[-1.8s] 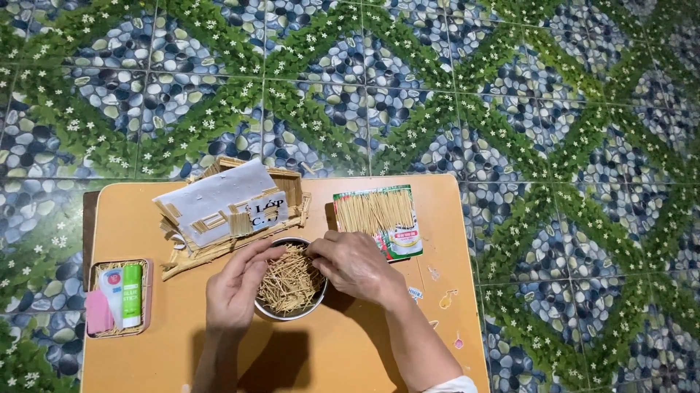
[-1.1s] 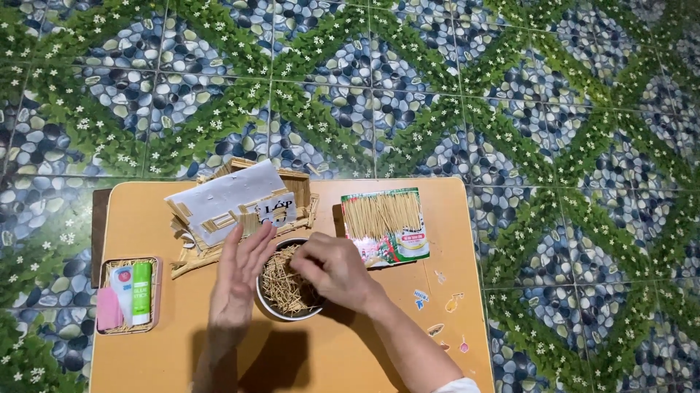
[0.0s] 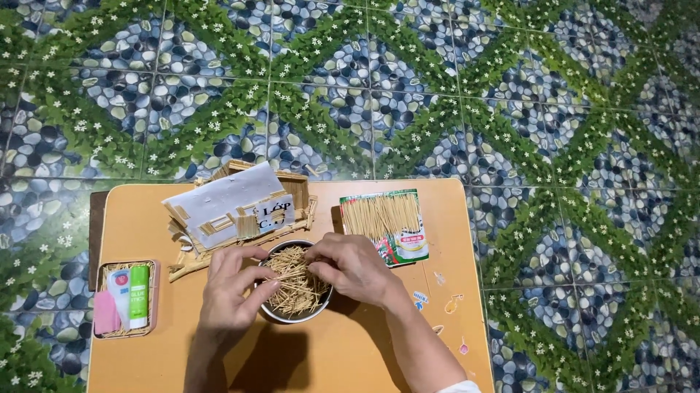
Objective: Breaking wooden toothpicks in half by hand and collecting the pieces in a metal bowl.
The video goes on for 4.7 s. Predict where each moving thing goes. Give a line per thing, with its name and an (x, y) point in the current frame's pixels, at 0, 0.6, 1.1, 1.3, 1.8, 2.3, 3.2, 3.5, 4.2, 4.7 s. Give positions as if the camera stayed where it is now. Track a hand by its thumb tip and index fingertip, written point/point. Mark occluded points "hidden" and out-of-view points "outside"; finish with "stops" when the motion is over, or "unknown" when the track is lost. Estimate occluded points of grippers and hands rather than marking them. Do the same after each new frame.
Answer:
wooden toothpick: (282, 278) (288, 280) (283, 277) (282, 276) (288, 280) (287, 279) (285, 278) (278, 277) (262, 276) (268, 277)
wooden toothpick: hidden hidden (307, 270) (321, 260) (395, 239) hidden hidden hidden hidden hidden
wooden toothpick: hidden hidden hidden hidden hidden hidden hidden hidden (295, 280) (394, 237)
left hand: (277, 283)/(276, 279) (273, 279)/(270, 278) (266, 274)/(271, 269) (266, 275)/(270, 269) (277, 273)/(278, 275) (276, 278)/(279, 275) (269, 277)/(275, 273) (268, 278)/(274, 274) (250, 269)/(256, 265) (258, 270)/(263, 268)
right hand: (313, 266)/(309, 259) (306, 283)/(308, 283) (317, 277)/(310, 271) (327, 263)/(330, 271) (407, 227)/(413, 240) (378, 223)/(380, 231) (305, 275)/(308, 273) (283, 300)/(289, 288) (312, 284)/(317, 288) (408, 229)/(409, 240)

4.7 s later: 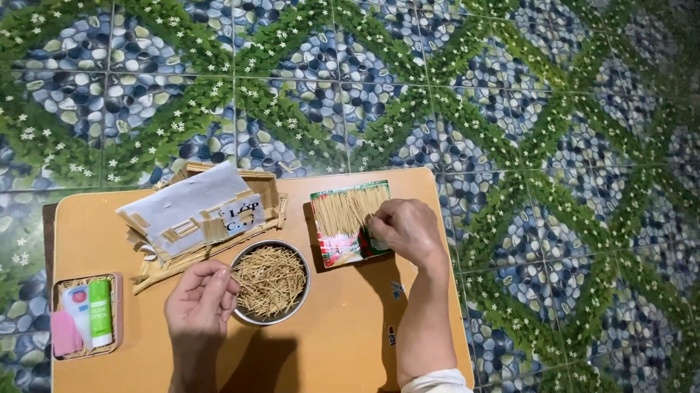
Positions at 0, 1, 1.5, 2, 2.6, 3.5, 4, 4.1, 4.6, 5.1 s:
wooden toothpick: (239, 281) (252, 281) (241, 283) (250, 282) (255, 284) (264, 287) (306, 265) (318, 255) (361, 219) (358, 222)
wooden toothpick: hidden (257, 286) (301, 261) (359, 229) hidden hidden hidden hidden hidden hidden
left hand: (226, 275)/(232, 272) (239, 280)/(245, 275) (228, 276)/(233, 270) (235, 278)/(242, 272) (240, 276)/(243, 270) (247, 283)/(252, 283) (250, 290)/(253, 287) (246, 287)/(249, 283) (250, 283)/(252, 283) (250, 282)/(252, 282)
right hand: (379, 221)/(381, 232) (269, 293)/(277, 294) (310, 265)/(316, 273) (365, 222)/(376, 233) (236, 309)/(243, 306) (264, 273)/(265, 278) (310, 246)/(307, 251) (348, 220)/(342, 226) (362, 205)/(365, 212) (359, 208)/(363, 213)

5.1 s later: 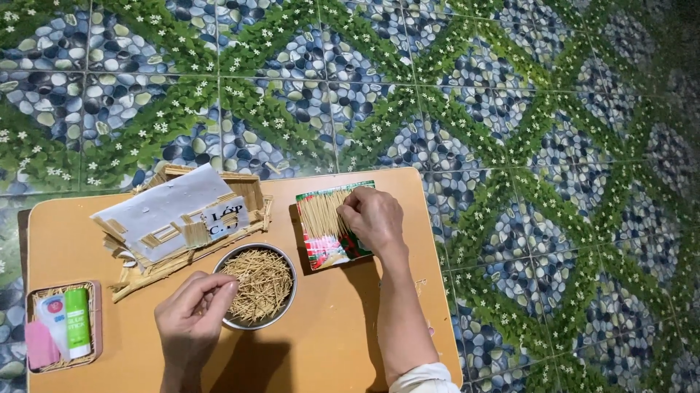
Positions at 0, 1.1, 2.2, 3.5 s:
right hand: (345, 207)/(350, 212) (378, 196)/(382, 200) (330, 213)/(347, 216) (300, 212)/(317, 189)

